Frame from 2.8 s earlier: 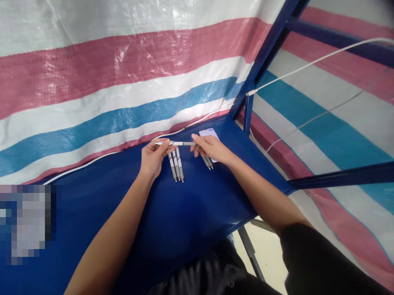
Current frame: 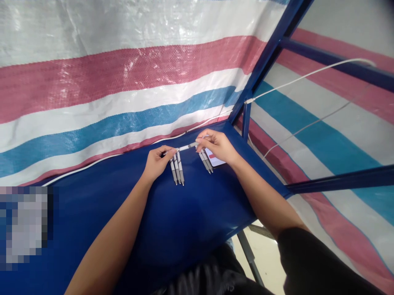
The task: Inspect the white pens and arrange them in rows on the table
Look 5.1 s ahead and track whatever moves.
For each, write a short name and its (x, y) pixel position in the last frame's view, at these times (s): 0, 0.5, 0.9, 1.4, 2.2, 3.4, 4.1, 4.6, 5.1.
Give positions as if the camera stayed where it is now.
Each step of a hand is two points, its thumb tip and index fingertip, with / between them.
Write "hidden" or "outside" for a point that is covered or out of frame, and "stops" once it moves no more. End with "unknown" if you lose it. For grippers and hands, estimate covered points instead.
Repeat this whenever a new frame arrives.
white pen with gray grip: (185, 147) (180, 144) (178, 143) (182, 146) (183, 149) (184, 152) (191, 158) (197, 155) (197, 156)
left hand: (177, 148)/(175, 154) (172, 145)/(170, 155) (171, 145)/(170, 154) (176, 148)/(175, 152) (177, 149)/(176, 149) (178, 152)/(176, 153) (187, 149)/(185, 153) (176, 148)/(177, 151) (182, 155)/(177, 148)
right hand: (194, 139)/(198, 142) (203, 132)/(206, 128) (205, 129)/(209, 126) (193, 141)/(197, 139) (192, 141)/(201, 153) (191, 151)/(203, 160) (188, 161)/(179, 145) (193, 154)/(187, 137) (193, 153)/(187, 139)

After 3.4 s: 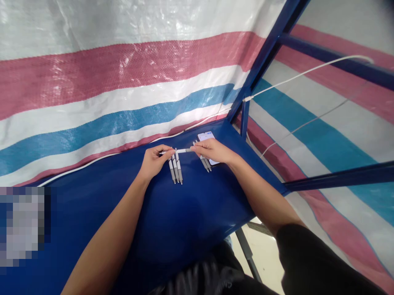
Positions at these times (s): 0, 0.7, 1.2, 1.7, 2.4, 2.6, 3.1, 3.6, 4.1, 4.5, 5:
white pen with gray grip: (182, 151) (194, 156) (196, 154) (196, 156) (197, 157) (195, 158) (194, 158) (198, 155) stops
white pen with gray grip: (179, 166) (179, 166) (179, 166) (179, 166) (182, 167) (181, 167) (176, 159) (167, 154) (165, 151) (164, 151) (167, 153)
left hand: (177, 151)/(174, 152) (185, 148)/(184, 152) (174, 147)/(175, 150) (180, 154)/(175, 147) (182, 154)/(176, 156) (181, 154)/(176, 160) (173, 145)/(170, 153) (161, 138)/(158, 147) (157, 137)/(154, 145) (156, 138)/(149, 137) (162, 138)/(153, 136)
right hand: (189, 150)/(201, 159) (186, 160)/(177, 144) (191, 153)/(186, 136) (192, 152)/(186, 137) (192, 153)/(186, 139) (192, 153)/(186, 138) (192, 153)/(186, 139) (190, 154)/(184, 141) (191, 151)/(185, 138) (191, 153)/(185, 136) (190, 154)/(183, 139)

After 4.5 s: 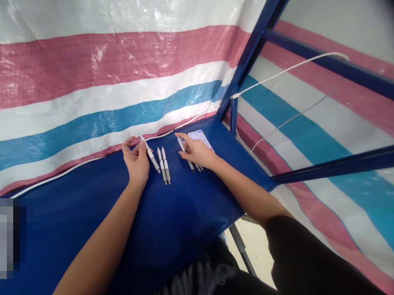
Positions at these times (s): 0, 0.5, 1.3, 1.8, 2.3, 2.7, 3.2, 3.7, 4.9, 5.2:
white pen with gray grip: (151, 154) (154, 156) (166, 151) (164, 148) (161, 147) (167, 143) (165, 143) (167, 146) (163, 150) (177, 164)
left hand: (143, 140)/(135, 139) (150, 140)/(140, 137) (161, 145)/(163, 143) (157, 139)/(156, 143) (151, 138)/(152, 143) (159, 143)/(158, 152) (159, 143)/(158, 150) (162, 146)/(160, 151) (157, 146)/(155, 148) (176, 155)/(172, 159)
right hand: (181, 153)/(174, 136) (181, 155)/(173, 139) (167, 155)/(173, 167) (172, 152)/(177, 153) (173, 144)/(181, 150) (182, 136)/(184, 132) (190, 126)/(193, 120) (179, 138)/(186, 141) (174, 144)/(188, 159) (171, 165)/(166, 144)

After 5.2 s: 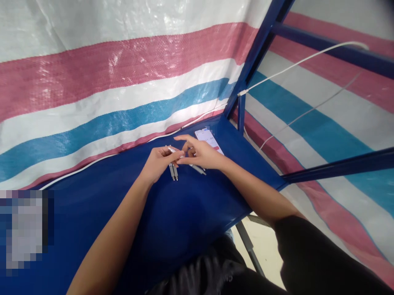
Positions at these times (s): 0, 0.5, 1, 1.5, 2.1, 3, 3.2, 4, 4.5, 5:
white pen with gray grip: (184, 160) (191, 158) (191, 154) (191, 152) (192, 156) stops
white pen with gray grip: (175, 166) (175, 166) (175, 166) (175, 166) (175, 166) (175, 166) (173, 164) (174, 156) (175, 147) (179, 146)
left hand: (184, 151)/(179, 155) (177, 145)/(177, 147) (176, 151)/(172, 146) (176, 152)/(172, 146) (175, 151)/(173, 145) (176, 152)/(173, 146) (175, 152)/(172, 146) (172, 144)/(168, 144) (168, 143)/(171, 142) (171, 152)/(173, 150)
right hand: (179, 161)/(174, 141) (184, 152)/(178, 140) (184, 147)/(181, 135) (185, 146)/(183, 132) (185, 150)/(181, 140) (185, 150)/(189, 141) (185, 147)/(190, 140) (169, 162)/(179, 155) (176, 151)/(191, 159) (185, 148)/(196, 155)

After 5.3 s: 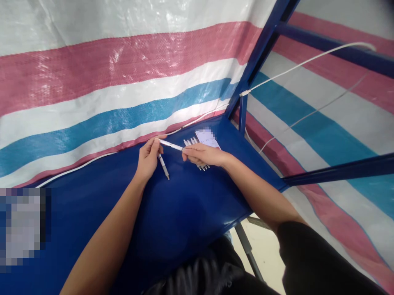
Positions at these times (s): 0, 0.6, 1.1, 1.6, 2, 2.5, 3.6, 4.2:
white pen with gray grip: (175, 147) (174, 144) (171, 141) (173, 138) (179, 143) (180, 138) (174, 140) (177, 142)
left hand: (160, 138)/(165, 139) (159, 134)/(162, 147) (153, 133)/(158, 146) (157, 135)/(162, 145) (175, 148)/(175, 154) (173, 147)/(173, 152) (161, 139)/(163, 153) (167, 144)/(167, 146)
right hand: (181, 150)/(186, 159) (184, 144)/(188, 148) (184, 143)/(192, 142) (186, 136)/(193, 137) (202, 121)/(200, 120) (202, 120)/(201, 119) (190, 135)/(193, 138) (188, 135)/(195, 148)

